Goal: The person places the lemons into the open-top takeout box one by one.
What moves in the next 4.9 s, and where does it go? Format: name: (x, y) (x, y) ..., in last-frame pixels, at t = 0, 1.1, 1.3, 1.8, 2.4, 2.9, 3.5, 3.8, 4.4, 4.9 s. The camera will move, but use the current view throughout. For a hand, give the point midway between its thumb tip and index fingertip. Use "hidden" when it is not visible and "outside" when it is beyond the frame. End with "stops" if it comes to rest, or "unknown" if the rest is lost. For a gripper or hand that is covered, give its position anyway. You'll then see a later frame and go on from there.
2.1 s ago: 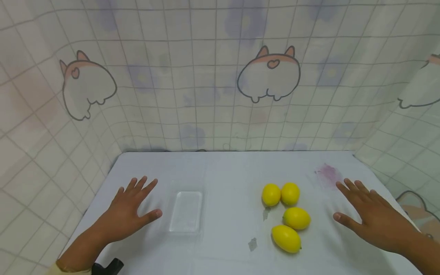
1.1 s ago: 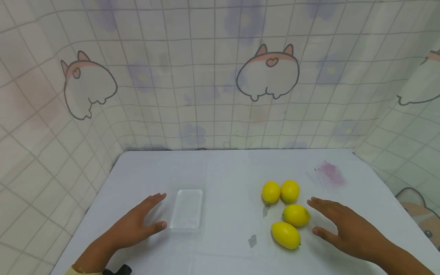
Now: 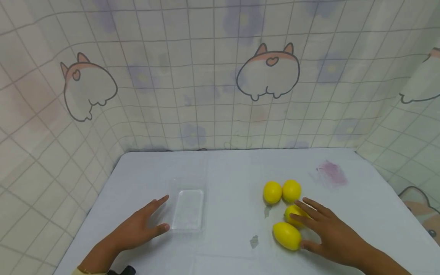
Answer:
yellow lemon: (287, 236) (285, 237) (284, 237) (280, 236) (269, 222) (255, 213) (241, 211) (235, 210) (222, 209) (213, 210)
right hand: (290, 227) (279, 232) (278, 232) (273, 231) (262, 218) (249, 209) (236, 207) (230, 206) (217, 205) (209, 205)

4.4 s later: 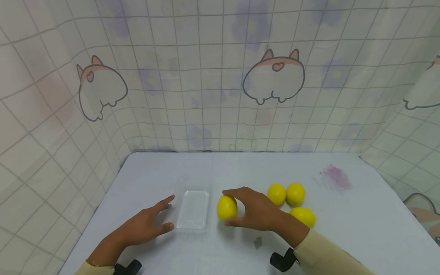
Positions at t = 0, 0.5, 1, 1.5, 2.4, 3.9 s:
yellow lemon: (227, 209) (219, 210) (211, 208) (205, 207) (194, 210) (185, 215)
right hand: (223, 205) (214, 205) (208, 204) (202, 203) (191, 205) (182, 209)

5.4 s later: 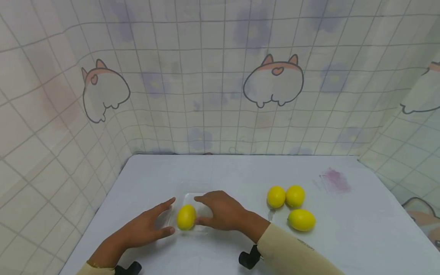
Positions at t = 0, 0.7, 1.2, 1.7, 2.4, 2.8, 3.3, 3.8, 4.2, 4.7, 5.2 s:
right hand: (195, 208) (211, 208) (222, 208) (233, 208) (252, 207) (261, 208) (269, 208) (278, 208) (284, 209) (290, 209) (293, 212)

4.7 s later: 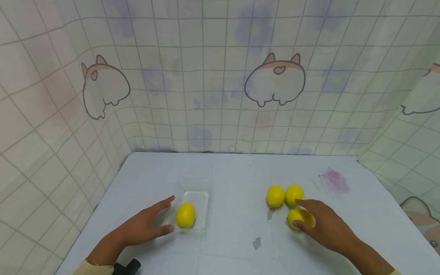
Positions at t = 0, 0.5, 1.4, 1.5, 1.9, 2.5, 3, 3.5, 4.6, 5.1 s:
yellow lemon: (299, 218) (299, 218) (300, 219) (300, 219) (299, 220) (298, 224) (299, 225) (297, 225) (292, 223) (288, 218)
right hand: (290, 208) (293, 211) (295, 214) (296, 214) (296, 216) (293, 220) (292, 222) (291, 222) (285, 217) (280, 212)

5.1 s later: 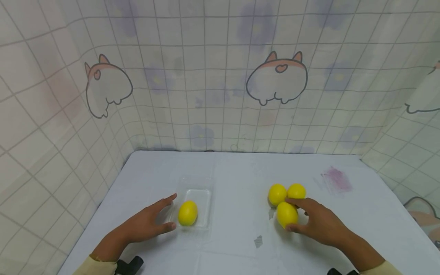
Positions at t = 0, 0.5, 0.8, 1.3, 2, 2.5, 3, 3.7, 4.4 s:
yellow lemon: (287, 215) (279, 210) (275, 208) (265, 204) (255, 202) (249, 202) (238, 202) (226, 202) (217, 203)
right hand: (281, 211) (274, 206) (270, 203) (260, 201) (250, 198) (244, 197) (235, 198) (223, 198) (215, 199)

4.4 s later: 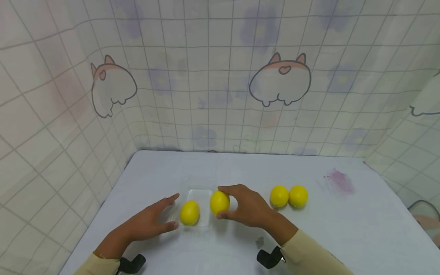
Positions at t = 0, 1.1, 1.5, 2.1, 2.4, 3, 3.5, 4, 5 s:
yellow lemon: (219, 203) (209, 206) (206, 208) (202, 210) stops
right hand: (217, 199) (206, 201) (203, 202) (201, 204) (199, 204) (203, 210) (203, 208) (212, 205) (233, 200)

